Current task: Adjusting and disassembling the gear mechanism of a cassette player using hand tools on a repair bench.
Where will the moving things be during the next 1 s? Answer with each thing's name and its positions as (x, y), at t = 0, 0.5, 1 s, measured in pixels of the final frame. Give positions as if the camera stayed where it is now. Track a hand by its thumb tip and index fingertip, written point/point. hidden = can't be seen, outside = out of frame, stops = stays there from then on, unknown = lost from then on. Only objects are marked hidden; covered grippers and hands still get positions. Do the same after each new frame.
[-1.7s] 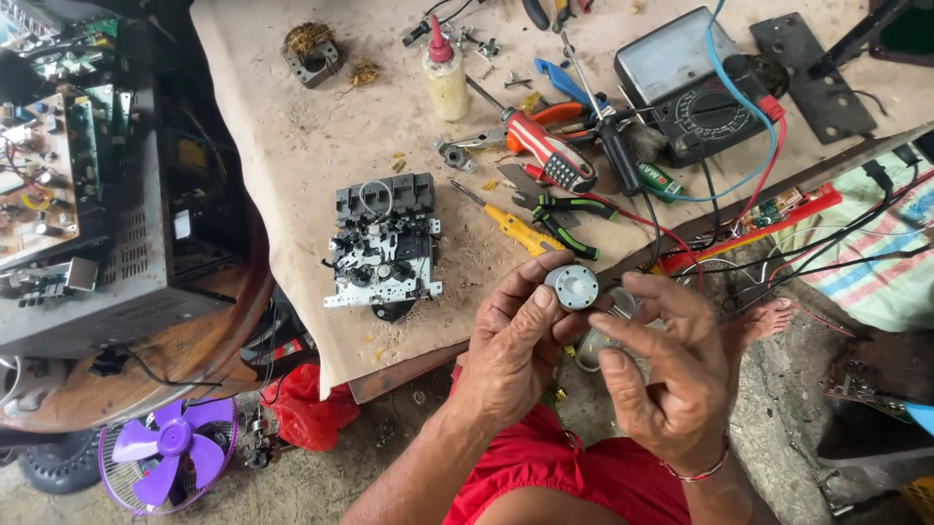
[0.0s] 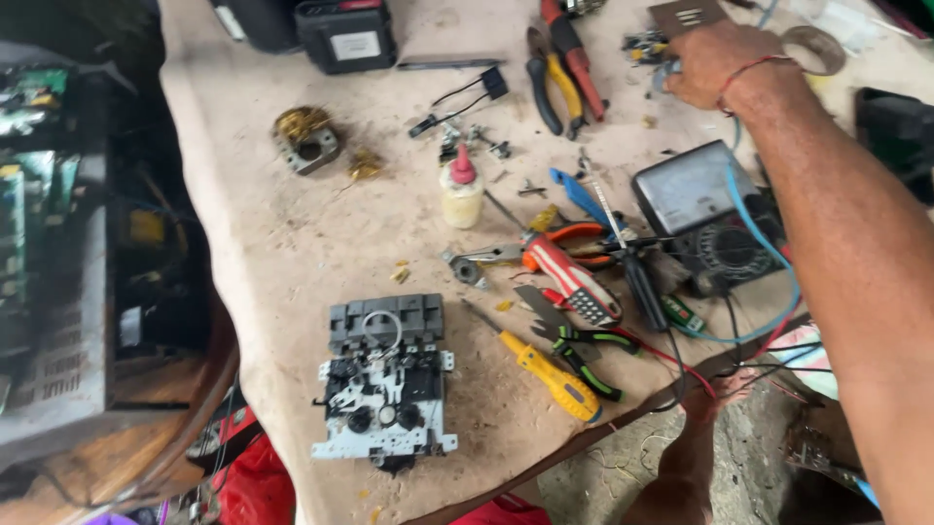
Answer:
small round silver motor: (665, 74) (607, 86) (607, 86)
right hand: (660, 80)/(670, 55) (662, 387)/(688, 367) (413, 454)/(379, 394)

